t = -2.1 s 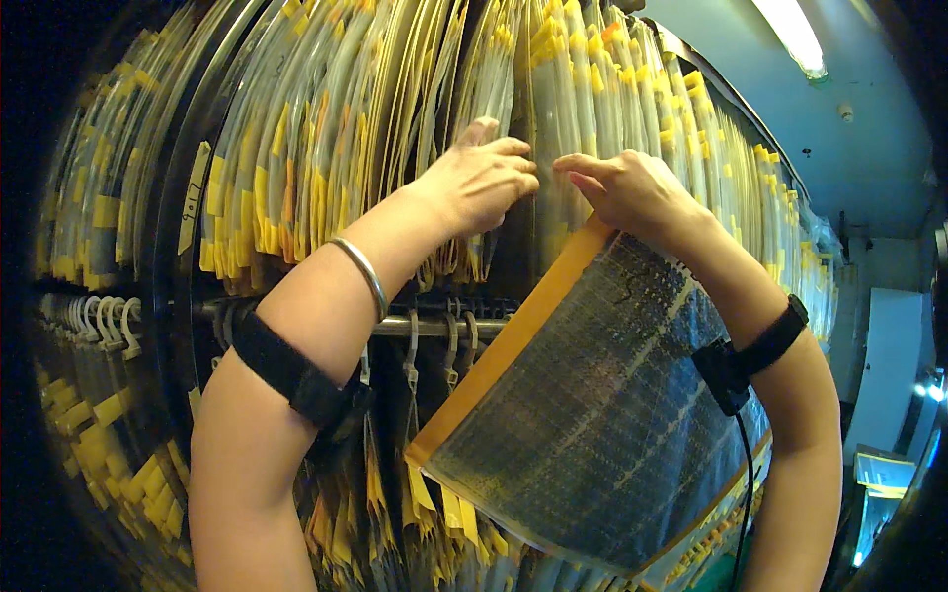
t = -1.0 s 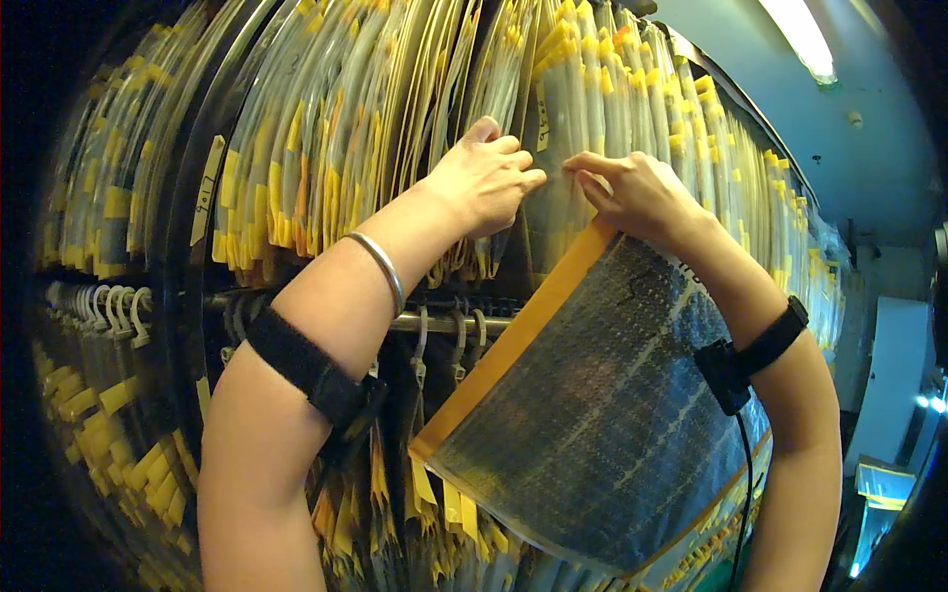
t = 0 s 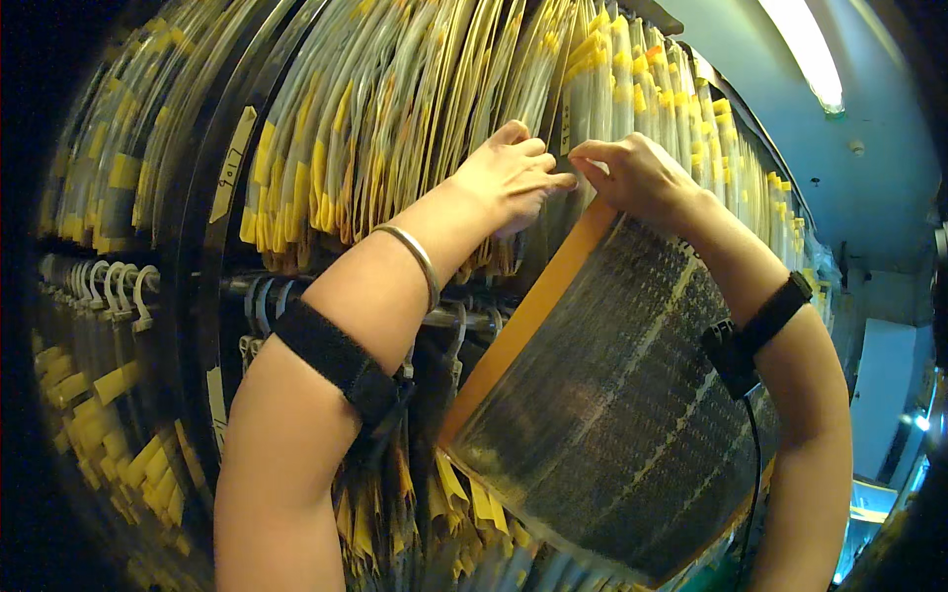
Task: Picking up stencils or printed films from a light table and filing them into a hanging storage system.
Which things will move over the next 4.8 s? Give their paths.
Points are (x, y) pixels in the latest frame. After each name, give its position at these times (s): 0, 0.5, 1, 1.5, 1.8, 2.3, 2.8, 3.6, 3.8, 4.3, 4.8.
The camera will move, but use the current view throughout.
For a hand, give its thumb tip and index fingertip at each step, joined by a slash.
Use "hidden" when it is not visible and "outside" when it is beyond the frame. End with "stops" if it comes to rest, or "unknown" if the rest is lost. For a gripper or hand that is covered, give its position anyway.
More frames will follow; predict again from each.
dark printed film in orange-edged sleeve labeled 9494: (619, 392) (627, 347) (587, 385) (563, 381) (566, 382) (571, 381) (572, 382) (578, 383) stops
left hand: (528, 187)/(564, 181) (535, 194)/(568, 184) (535, 187)/(551, 178) (532, 147)/(539, 118) (538, 146)/(535, 110) (554, 149)/(542, 109) (538, 151)/(562, 120) (533, 156)/(534, 150) (532, 156)/(534, 149) (555, 157)/(529, 150) (567, 163)/(530, 153)
right hand: (584, 168)/(580, 162) (601, 107)/(594, 97) (565, 146)/(566, 146) (570, 154)/(559, 109) (573, 163)/(550, 105) (575, 158)/(567, 119) (583, 155)/(584, 147) (603, 159)/(596, 147) (602, 157)/(596, 149) (602, 158)/(594, 148) (593, 157)/(588, 145)

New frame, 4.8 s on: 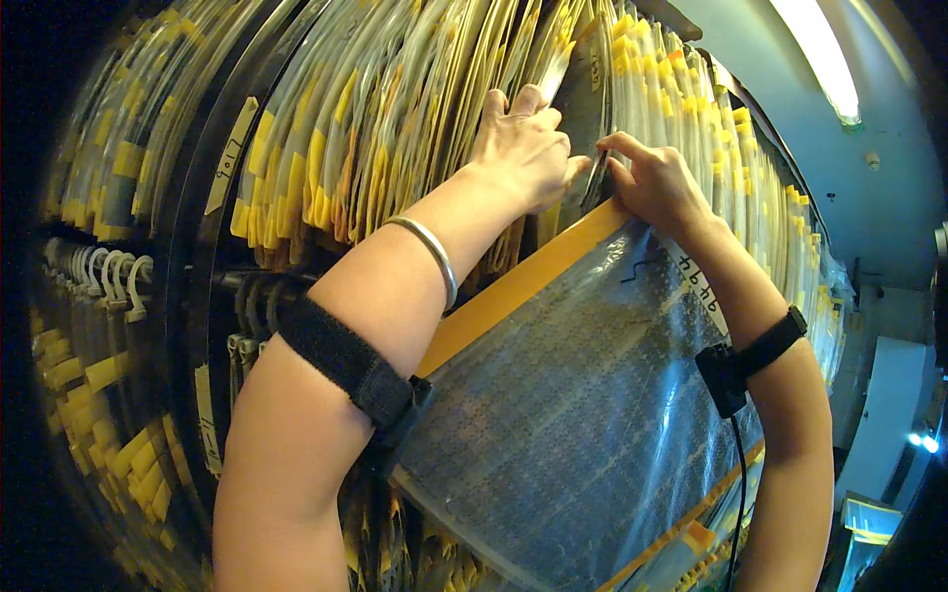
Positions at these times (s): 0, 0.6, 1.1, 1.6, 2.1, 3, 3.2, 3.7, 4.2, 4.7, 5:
dark printed film in orange-edged sleeve labeled 9494: (590, 403) (584, 397) (576, 398) (576, 407) (580, 405) (547, 403) (540, 406) (808, 299) (790, 167) (662, 112) (587, 151)
left hand: (583, 166)/(544, 156) (555, 165)/(565, 137) (551, 133)/(545, 94) (544, 136)/(553, 112) (533, 151)/(551, 131) (584, 222)/(587, 210) (592, 230)/(577, 224) (534, 203)/(550, 178) (542, 202)/(529, 204) (541, 222)/(536, 219) (537, 267)/(531, 241)
right hand: (611, 161)/(605, 148) (607, 164)/(599, 135) (603, 162)/(598, 113) (596, 192)/(575, 166) (617, 199)/(595, 168) (687, 412)/(676, 405) (672, 432)/(654, 433) (865, 416)/(861, 402) (880, 250)/(886, 227) (718, 127)/(734, 104) (573, 151)/(598, 150)

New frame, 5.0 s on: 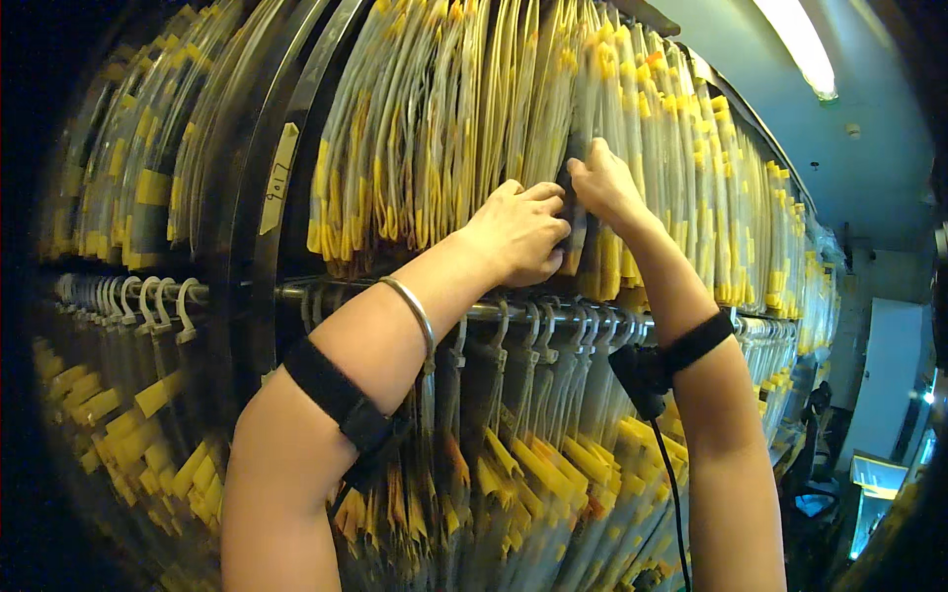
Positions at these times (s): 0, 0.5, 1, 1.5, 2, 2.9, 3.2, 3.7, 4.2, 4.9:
translucent film in yellow-edged sleeve marked A: hidden hidden hidden hidden (878, 477) (878, 477) (878, 477) (878, 477) (886, 450) (855, 485)
left hand: (552, 257)/(544, 236) (545, 272)/(546, 236) (529, 371)/(542, 339) outside (761, 586)/(763, 572) (841, 513)/(837, 515) (845, 504)/(843, 506) (849, 501)/(857, 492) (882, 441)/(881, 444) (847, 491)/(847, 493)
right hand: (573, 157)/(592, 153) (564, 203)/(570, 212) (592, 261)/(593, 256) (707, 524)/(705, 514) (759, 572)/(764, 547) (834, 518)/(839, 512) (846, 519)/(852, 518) (852, 503)/(857, 511) (852, 493)/(857, 500) (848, 521)/(845, 526)

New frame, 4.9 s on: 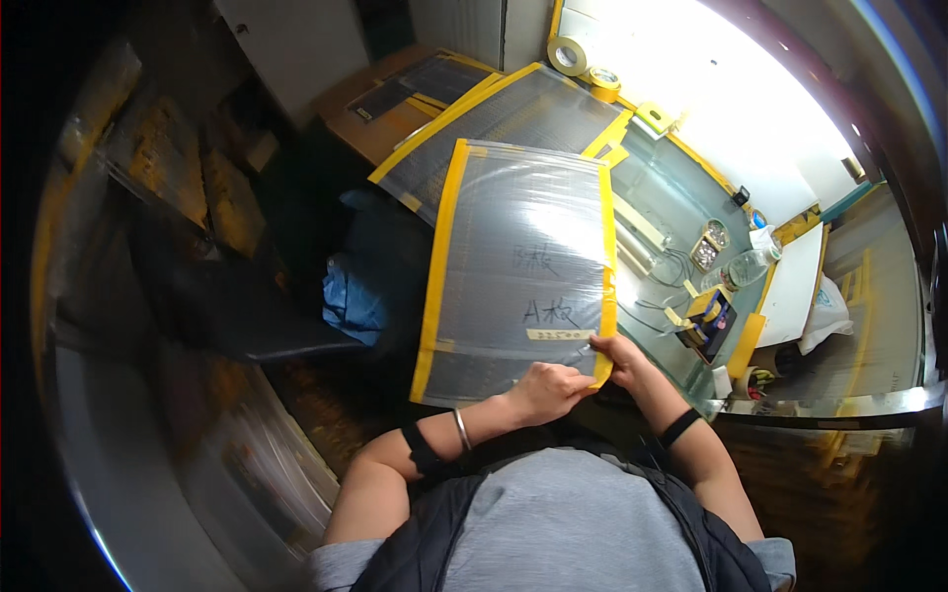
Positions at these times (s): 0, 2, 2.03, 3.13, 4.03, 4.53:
translucent film in yellow-edged sleeve marked A: (518, 269) (625, 536) (626, 536) (664, 562) (614, 555) (614, 555)
left hand: (591, 392)/(590, 385) outside outside outside outside outside
right hand: (591, 333)/(585, 330) (654, 542)/(647, 536) (656, 543)/(649, 538) (703, 578)/(699, 575) (696, 550)/(686, 551) outside

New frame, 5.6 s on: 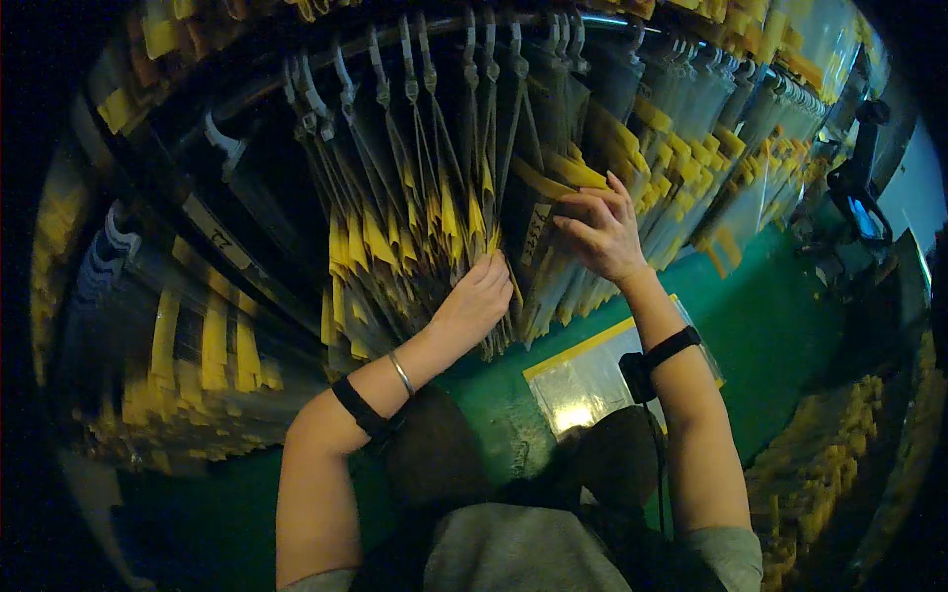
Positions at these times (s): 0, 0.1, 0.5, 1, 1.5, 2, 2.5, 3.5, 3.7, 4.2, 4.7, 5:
left hand: (496, 296)/(500, 273) (496, 297)/(499, 272) (495, 297)/(500, 272) (495, 299)/(503, 278) (510, 289)/(511, 270) (504, 295)/(507, 277) (490, 295)/(497, 280) (474, 304)/(477, 284) (476, 307)/(479, 282) (468, 292)/(468, 277) stops
right hand: (579, 236)/(562, 222) (577, 237)/(561, 221) (572, 234)/(559, 222) (564, 236)/(554, 218) (565, 226)/(559, 216) (569, 233)/(553, 218) (547, 250)/(546, 220) (551, 238)/(525, 220) (552, 238)/(527, 220) (494, 268)/(510, 227) (520, 259)/(496, 235) (524, 256)/(502, 238)

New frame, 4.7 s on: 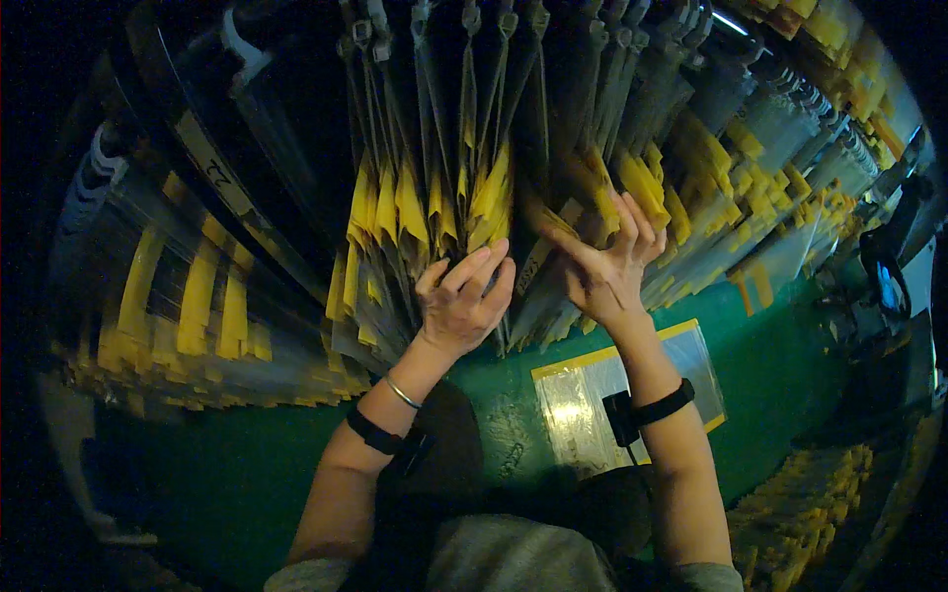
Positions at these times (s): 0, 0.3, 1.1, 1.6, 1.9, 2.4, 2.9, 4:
left hand: (504, 279)/(507, 267) (503, 280)/(508, 268) (497, 276)/(538, 267) (498, 275)/(532, 266) (498, 276)/(522, 267) (502, 281)/(508, 270) (512, 283)/(514, 256) (534, 266)/(532, 229)
right hand: (572, 258)/(554, 227) (576, 256)/(559, 231) (570, 255)/(572, 236) (576, 249)/(562, 240) (573, 265)/(567, 253) (562, 258)/(572, 247) (568, 268)/(549, 246) (557, 279)/(571, 272)

